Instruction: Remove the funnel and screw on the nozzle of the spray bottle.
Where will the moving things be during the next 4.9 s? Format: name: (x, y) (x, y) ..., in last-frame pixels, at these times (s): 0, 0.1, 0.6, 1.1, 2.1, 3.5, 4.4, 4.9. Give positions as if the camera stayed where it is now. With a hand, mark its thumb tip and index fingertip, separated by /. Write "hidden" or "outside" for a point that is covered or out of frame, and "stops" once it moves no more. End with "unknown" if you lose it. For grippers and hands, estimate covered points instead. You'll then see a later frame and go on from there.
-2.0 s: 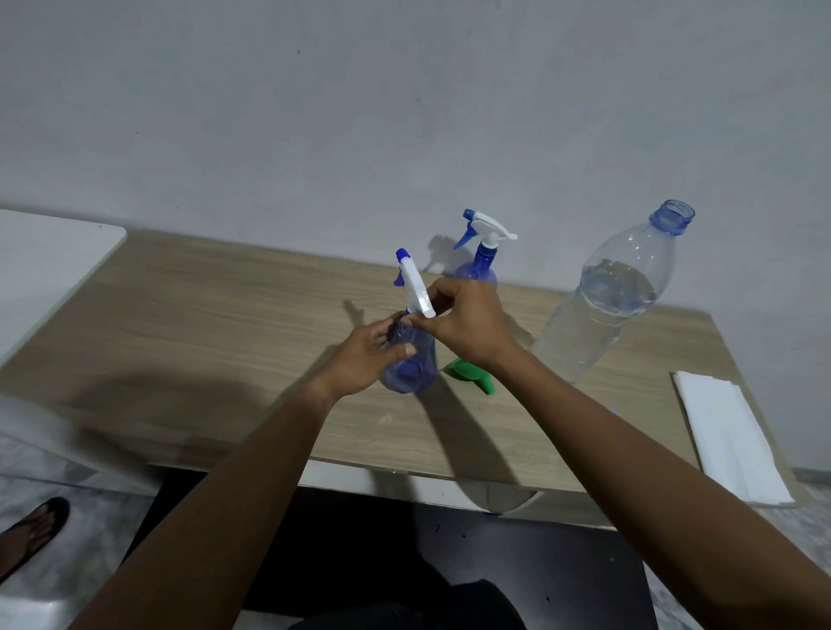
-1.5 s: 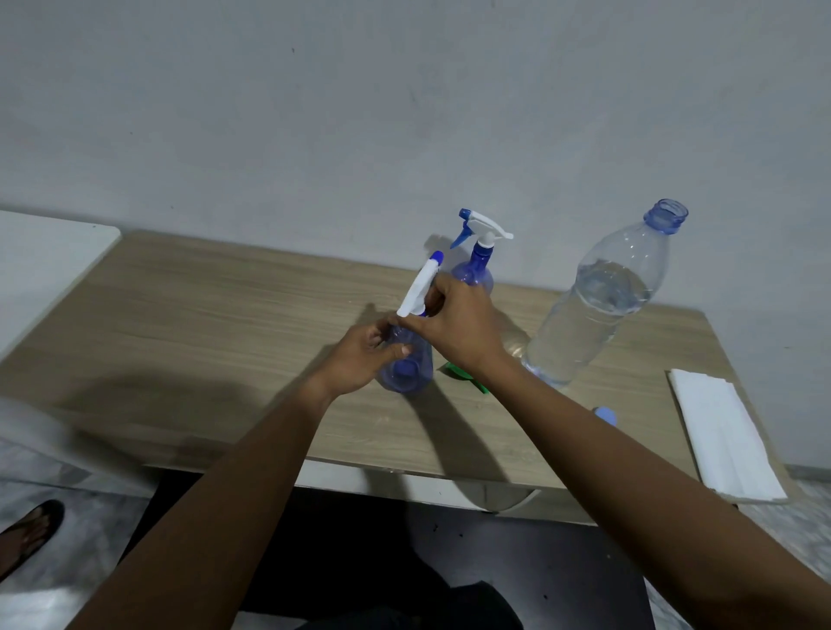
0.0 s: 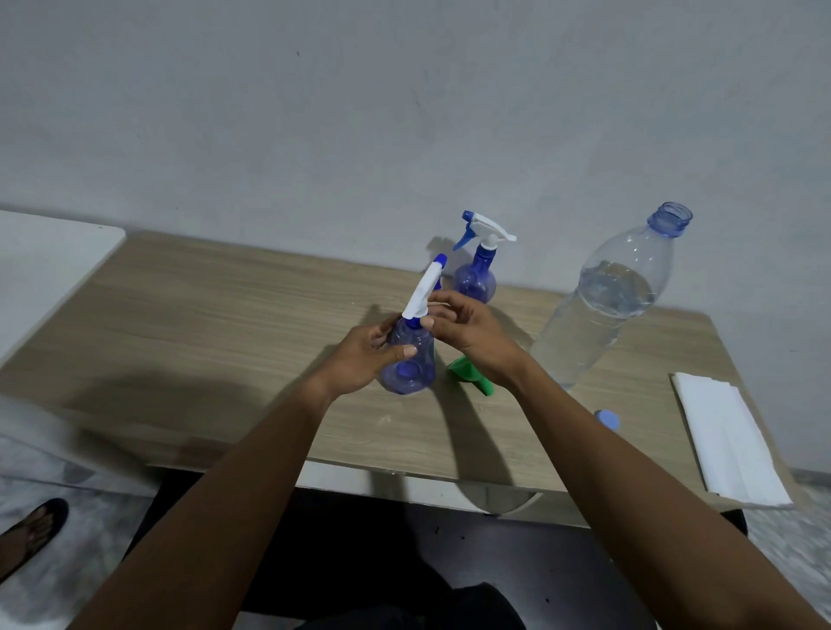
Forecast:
tall blue spray bottle: (408, 362) (409, 362) (409, 364) (408, 363) (407, 363) (407, 362) (405, 385) (386, 443)
white spray nozzle with dark blue trigger: (425, 288) (421, 289) (423, 289) (421, 290) (423, 290) (421, 290) (420, 303) (401, 346)
left hand: (407, 356)/(410, 323) (407, 356)/(410, 323) (409, 354)/(412, 321) (406, 356)/(411, 323) (406, 357)/(411, 320) (404, 357)/(410, 324) (406, 381)/(405, 343) (396, 402)/(394, 405)
right hand: (424, 327)/(420, 307) (423, 324)/(413, 305) (410, 335)/(428, 318) (420, 323)/(411, 309) (410, 332)/(420, 316) (413, 333)/(415, 315) (406, 346)/(432, 297) (389, 363)/(386, 360)

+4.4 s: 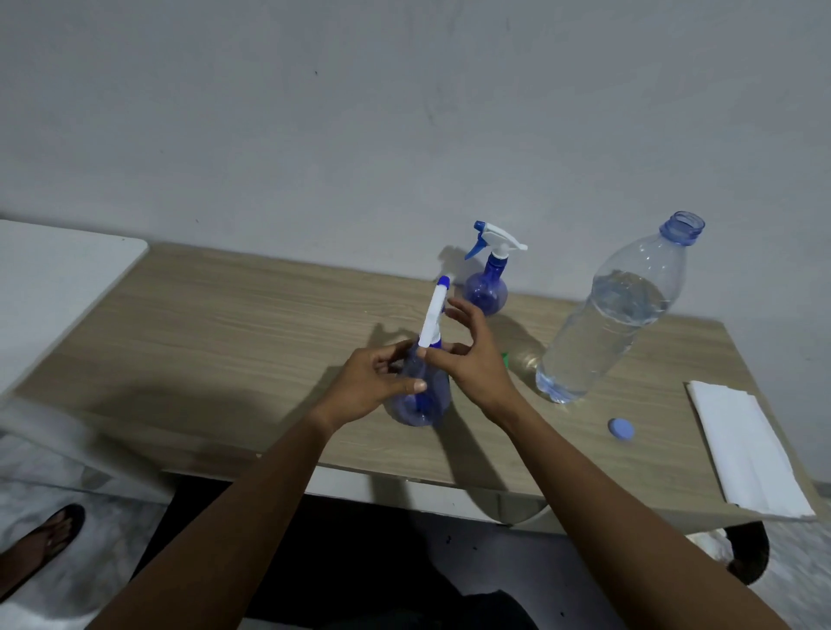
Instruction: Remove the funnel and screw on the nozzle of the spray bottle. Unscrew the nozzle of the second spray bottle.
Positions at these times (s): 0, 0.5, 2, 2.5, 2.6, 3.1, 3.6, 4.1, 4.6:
tall blue spray bottle: (419, 392) (401, 449) (416, 329) (429, 267) (431, 266) (433, 261) (431, 274) stops
white spray nozzle with dark blue trigger: (435, 312) (417, 353) (427, 237) (425, 212) (427, 212) stops
round blue spray bottle: (487, 290) (487, 290) (487, 290) (480, 286) (480, 286) (483, 284) (449, 349) (435, 391) (433, 392)
white spray nozzle with light blue trigger: (499, 239) (499, 239) (499, 239) (498, 240) (497, 240) (506, 234) (469, 285) (441, 337) (435, 342)
left hand: (420, 388)/(418, 350) (410, 409)/(408, 412) (429, 322)/(423, 292) (444, 264)/(424, 252) (447, 266)/(428, 250) (446, 263)/(415, 249) (436, 353)/(435, 328) (429, 399)/(425, 365) (430, 403)/(425, 369)
right hand: (420, 353)/(446, 306) (403, 370)/(400, 367) (430, 277)/(427, 263) (490, 264)/(507, 256) (491, 265)/(501, 256) (495, 261)/(509, 253) (453, 318)/(473, 312) (433, 372)/(454, 360) (434, 374)/(450, 366)

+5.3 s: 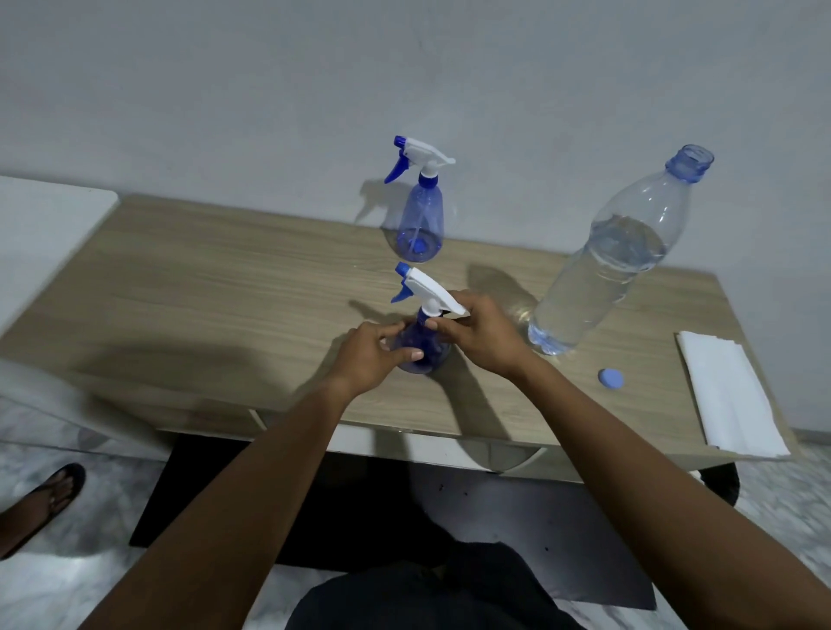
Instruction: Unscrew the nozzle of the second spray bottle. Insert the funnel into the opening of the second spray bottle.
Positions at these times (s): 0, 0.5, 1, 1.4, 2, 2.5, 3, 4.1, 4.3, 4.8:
white spray nozzle with light blue trigger: (430, 290) (429, 292) (424, 290) (427, 291) (430, 293) (429, 293) (487, 171) (426, 295) stops
right hand: (427, 322)/(425, 317) (417, 321)/(427, 318) (423, 331)/(424, 307) (440, 324)/(428, 312) (436, 326)/(429, 318) (430, 327)/(434, 315) (475, 218)/(482, 202) (443, 310)/(442, 296) (440, 305)/(450, 283) (463, 339)/(491, 306)

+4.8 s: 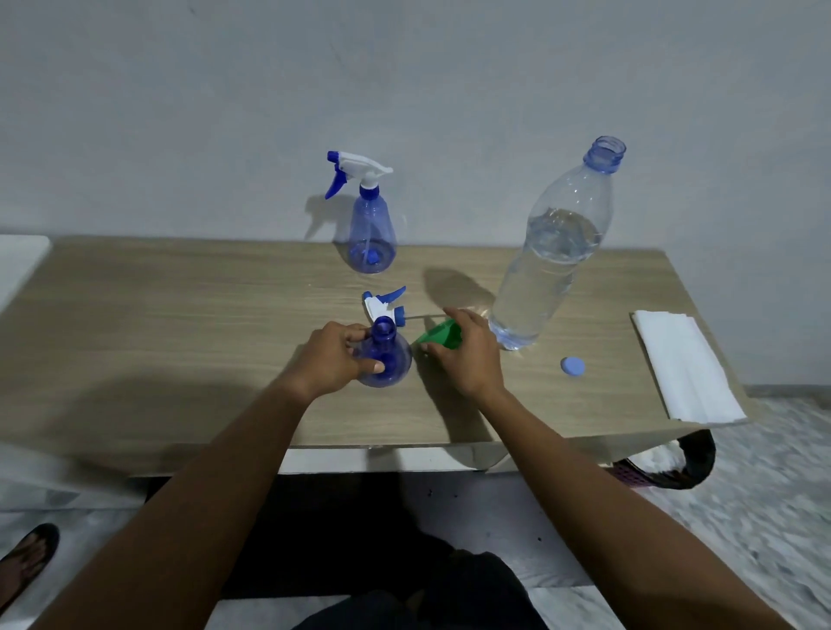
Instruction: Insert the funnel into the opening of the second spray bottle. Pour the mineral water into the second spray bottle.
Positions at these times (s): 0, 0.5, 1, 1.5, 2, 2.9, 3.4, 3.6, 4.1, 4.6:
round blue spray bottle: (383, 357) (400, 363) (424, 368) (445, 358) stops
green plastic funnel: (443, 335) (452, 288) (440, 306) stops
large clear water bottle: (556, 247) (556, 247) (556, 247) (556, 247) (558, 250) (573, 320) (575, 366) (587, 376) (606, 381) (609, 383)
left hand: (384, 372)/(385, 346) (399, 378)/(398, 347) (420, 386)/(416, 346) (451, 366)/(446, 331) (450, 365)/(437, 334) stops
right hand: (422, 346)/(448, 310) (440, 312)/(468, 262) (433, 340)/(452, 280) (473, 339)/(494, 273) (520, 260)/(597, 211) (552, 318)/(565, 247) (555, 364)/(533, 305) (559, 369)/(524, 313) (565, 369)/(524, 319) (563, 367)/(529, 331)

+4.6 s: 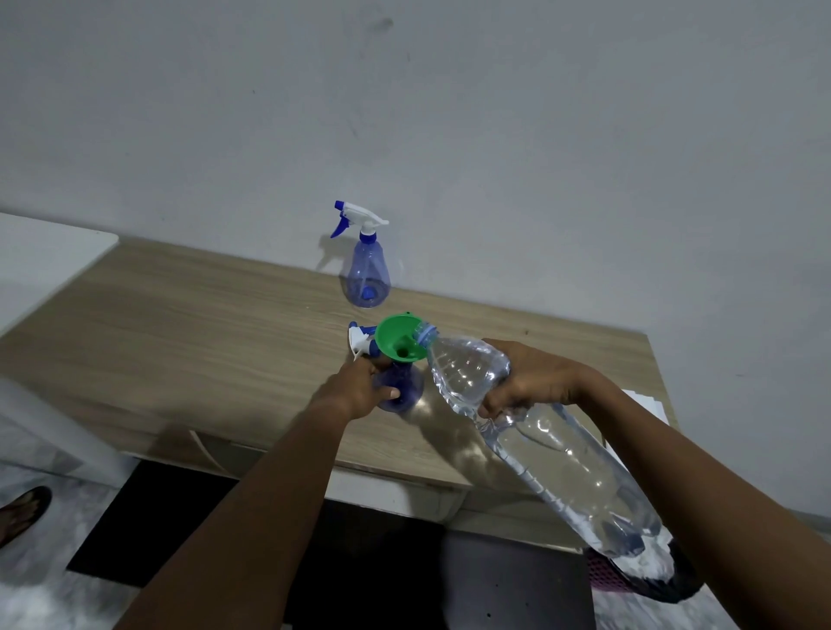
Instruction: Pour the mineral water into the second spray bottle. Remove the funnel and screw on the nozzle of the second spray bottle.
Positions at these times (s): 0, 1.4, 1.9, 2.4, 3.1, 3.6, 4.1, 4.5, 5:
round blue spray bottle: (400, 387) (399, 387) (399, 387) (399, 387) (400, 387) (400, 386) (405, 422) (400, 415) (373, 401)
green plastic funnel: (401, 338) (401, 338) (401, 338) (401, 338) (401, 338) (401, 338) (417, 370) (433, 335) (421, 392)
large clear water bottle: (528, 435) (537, 438) (538, 438) (538, 436) (513, 317) (521, 312) stops
left hand: (399, 396)/(396, 366) (397, 395)/(394, 366) (398, 396)/(396, 367) (398, 395)/(396, 366) (399, 396)/(397, 367) (398, 397)/(395, 372) (395, 429)/(410, 399) (400, 426)/(403, 408) (373, 409)/(371, 383)
right hand: (483, 410)/(465, 373) (485, 414)/(466, 381) (486, 412)/(467, 381) (488, 409)/(469, 378) (489, 321)/(536, 273) (488, 323)/(558, 276) (404, 407)/(435, 344) (417, 372)/(454, 330) (418, 415)/(431, 389)

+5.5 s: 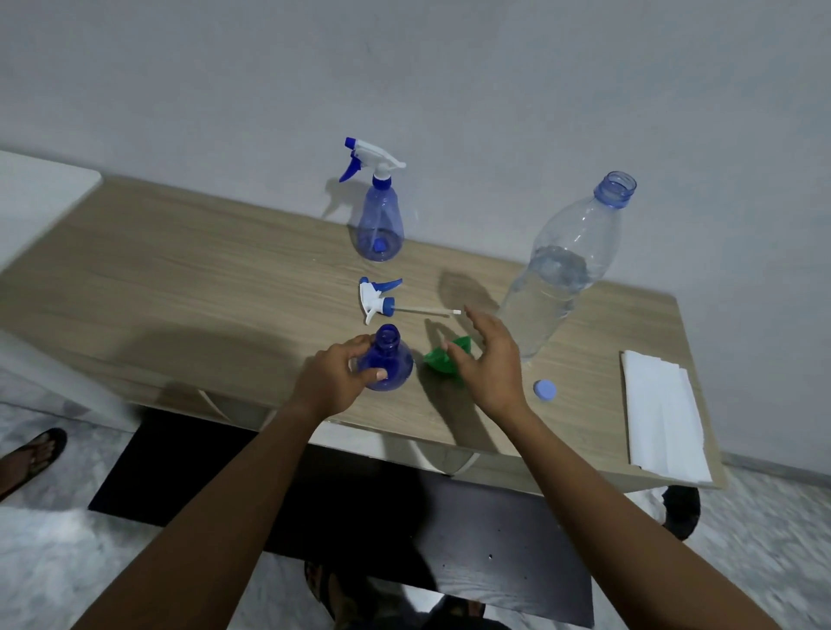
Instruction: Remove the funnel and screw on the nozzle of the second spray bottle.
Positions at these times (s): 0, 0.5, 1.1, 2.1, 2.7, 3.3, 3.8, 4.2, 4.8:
round blue spray bottle: (386, 362) (370, 352) stops
white spray nozzle with light blue trigger: (375, 299) (373, 296) (391, 190) (379, 291) stops
left hand: (387, 374)/(380, 344) (369, 364)/(368, 334) (370, 357)/(371, 326) (369, 359)/(371, 336) (370, 357)/(371, 334) (371, 359)/(370, 330) (371, 359)/(370, 335) (370, 357)/(371, 332) (369, 359)/(369, 343)
right hand: (445, 348)/(464, 309) (373, 312)/(382, 300) (387, 230)/(390, 216) (385, 319)/(373, 303) (385, 322)/(372, 302) (382, 323)/(367, 309) (385, 320)/(370, 310) (385, 320)/(366, 312) (369, 320)/(387, 313)

